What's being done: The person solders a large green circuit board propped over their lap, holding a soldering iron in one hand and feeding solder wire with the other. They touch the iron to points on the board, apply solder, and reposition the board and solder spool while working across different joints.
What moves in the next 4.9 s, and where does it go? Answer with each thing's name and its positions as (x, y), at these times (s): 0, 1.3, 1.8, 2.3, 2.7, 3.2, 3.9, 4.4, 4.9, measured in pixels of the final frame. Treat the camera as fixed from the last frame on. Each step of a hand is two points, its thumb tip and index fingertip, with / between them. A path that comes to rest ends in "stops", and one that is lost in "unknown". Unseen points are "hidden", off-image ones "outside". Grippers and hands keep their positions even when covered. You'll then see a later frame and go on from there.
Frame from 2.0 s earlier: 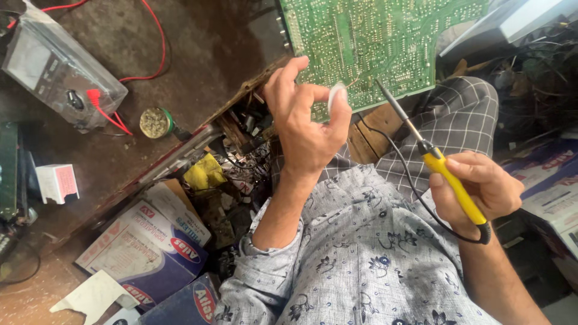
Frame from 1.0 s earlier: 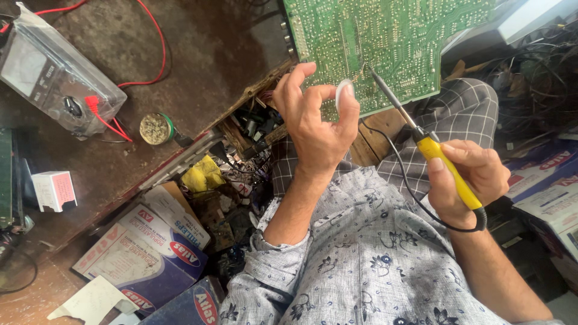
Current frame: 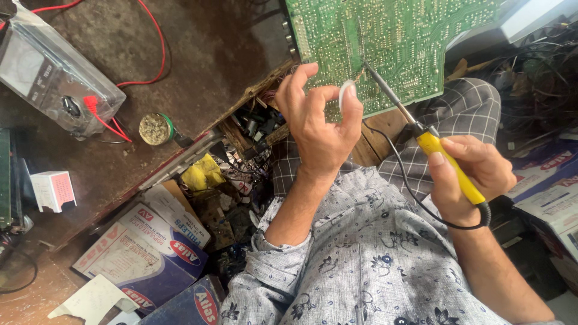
yellow-handled soldering iron: (429, 144) (419, 152) (410, 152) (409, 153) (408, 150) stops
left hand: (353, 90)/(341, 94) (343, 90)/(333, 95) (345, 91)/(334, 96) (345, 91)/(332, 93) (346, 91)/(333, 93) (346, 92)/(333, 94) (346, 90)/(333, 92) (351, 88)/(336, 90) (348, 83)/(335, 82)
right hand: (439, 150)/(446, 146) (425, 157)/(439, 153) (414, 152)/(428, 156) (409, 156)/(424, 158) stops

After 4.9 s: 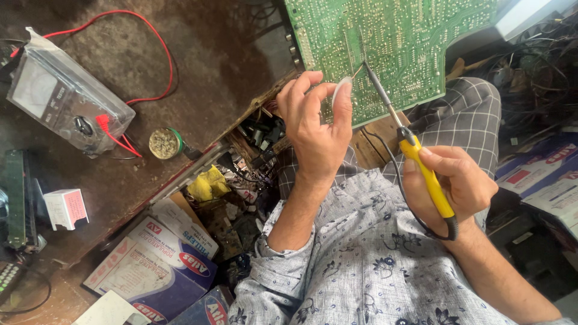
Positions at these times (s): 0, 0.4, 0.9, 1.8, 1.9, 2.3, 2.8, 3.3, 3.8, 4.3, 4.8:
yellow-handled soldering iron: (411, 149) (411, 148) (411, 146) (407, 146) (408, 146) (422, 137) (469, 160) (477, 149) (455, 159) (443, 174) (432, 168)
small white spool of solder wire: (342, 91) (340, 92) (337, 92) (337, 91) (337, 90) (335, 89) (312, 109) (290, 127) (331, 92) (333, 97) (338, 95)
left hand: (351, 89)/(337, 88) (347, 89)/(336, 89) (347, 91)/(333, 88) (342, 89)/(331, 90) (341, 91)/(330, 92) (340, 87)/(330, 88) (198, 302)/(198, 298) (287, 127)/(279, 121) (333, 89)/(324, 95) (334, 94)/(325, 100) (342, 92)/(331, 98)
right hand: (413, 155)/(427, 154) (412, 154)/(426, 153) (412, 153)/(426, 151) (407, 151)/(421, 152) (408, 152)/(422, 153) (429, 142)/(439, 139) (485, 169)/(491, 158) (483, 161)/(498, 153) (455, 165)/(472, 159) (447, 180)/(460, 175) (438, 171)/(452, 165)

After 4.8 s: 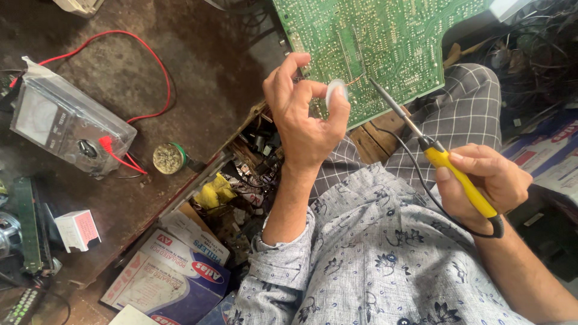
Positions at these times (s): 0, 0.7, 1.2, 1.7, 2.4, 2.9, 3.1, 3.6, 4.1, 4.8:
yellow-handled soldering iron: (437, 158) (421, 153) (422, 150) (415, 154) (412, 152) (411, 151) (413, 149) (410, 148) stops
right hand: (444, 161)/(457, 154) (422, 160)/(436, 155) (427, 160)/(440, 153) (416, 163)/(433, 156) (413, 164)/(426, 157) (411, 161)/(427, 154) (412, 159)/(427, 155) (409, 158)/(422, 153) stops

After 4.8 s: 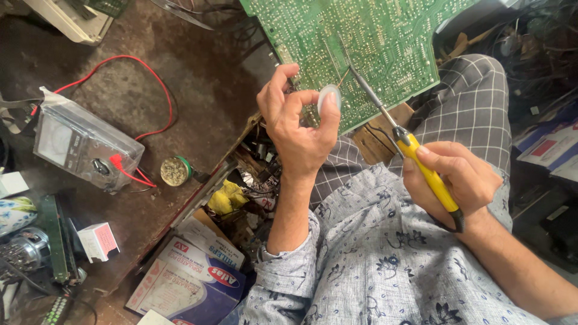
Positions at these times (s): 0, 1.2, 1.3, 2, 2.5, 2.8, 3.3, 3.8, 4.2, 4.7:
yellow-handled soldering iron: (408, 146) (420, 134) (422, 127) (449, 150) (325, 134) (259, 139) (255, 141) (480, 125) (492, 120) (461, 117)
small white spool of solder wire: (329, 99) (328, 99) (324, 100) (225, 242) (193, 159) (196, 161) (198, 161) (241, 161) (345, 93) (341, 90)
left hand: (333, 98)/(322, 101) (330, 98)/(320, 98) (327, 99)/(318, 100) (223, 244)/(222, 246) (187, 157)/(187, 162) (189, 159)/(192, 166) (192, 158)/(195, 167) (241, 158)/(234, 159) (348, 89)/(335, 101) (343, 86)/(335, 101)
right hand: (410, 156)/(424, 152) (428, 140)/(438, 135) (438, 138)/(447, 131) (461, 158)/(469, 148) (336, 140)/(343, 128) (267, 141)/(270, 130) (265, 143)/(267, 133) (488, 131)/(505, 120) (500, 130)/(520, 117) (467, 121)/(481, 113)

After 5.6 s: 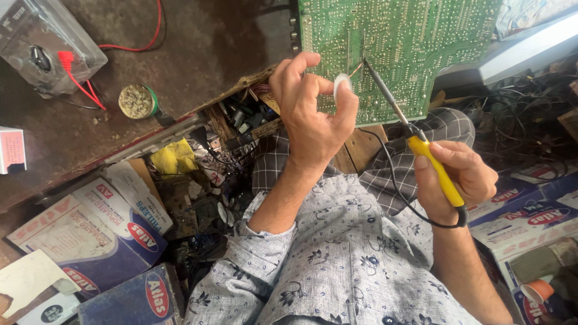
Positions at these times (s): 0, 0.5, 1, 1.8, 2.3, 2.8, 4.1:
yellow-handled soldering iron: (418, 146) (424, 142) (423, 141) (429, 160) (425, 153) (422, 150) (410, 166)
small white spool of solder wire: (342, 88) (345, 90) (348, 90) (342, 92) (342, 93) (342, 91) (336, 101)
left hand: (345, 83)/(333, 96) (349, 87)/(335, 99) (353, 88)/(339, 96) (346, 92)/(334, 100) (344, 90)/(332, 100) (343, 87)/(331, 98) (336, 98)/(324, 108)
right hand: (423, 153)/(436, 148) (437, 150)/(439, 149) (435, 150)/(437, 147) (438, 169)/(449, 165) (434, 161)/(443, 158) (432, 158)/(441, 153) (419, 171)/(427, 167)

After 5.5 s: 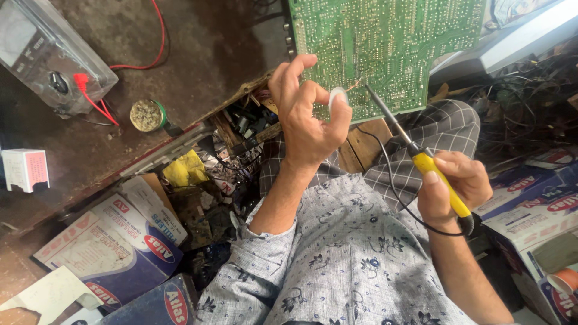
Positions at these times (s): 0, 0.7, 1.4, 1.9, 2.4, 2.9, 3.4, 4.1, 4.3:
yellow-handled soldering iron: (424, 162) (418, 152) (421, 145) (421, 168) (410, 156) (396, 158) (384, 163) (368, 170) (366, 171)
small white spool of solder wire: (338, 100) (338, 96) (340, 97) (335, 99) (336, 98) (336, 98) (318, 93) (311, 88) (311, 90)
left hand: (338, 99)/(328, 107) (339, 95)/(330, 104) (341, 95)/(332, 104) (334, 98)/(326, 106) (336, 95)/(327, 106) (337, 95)/(328, 103) (326, 91)/(314, 83) (322, 87)/(313, 79) (320, 90)/(313, 85)
right hand: (435, 171)/(445, 163) (428, 161)/(437, 155) (435, 151)/(437, 153) (432, 175)/(440, 172) (416, 161)/(426, 157) (398, 160)/(412, 166) (384, 170)/(397, 170) (367, 179)/(380, 178) (366, 183)/(379, 179)

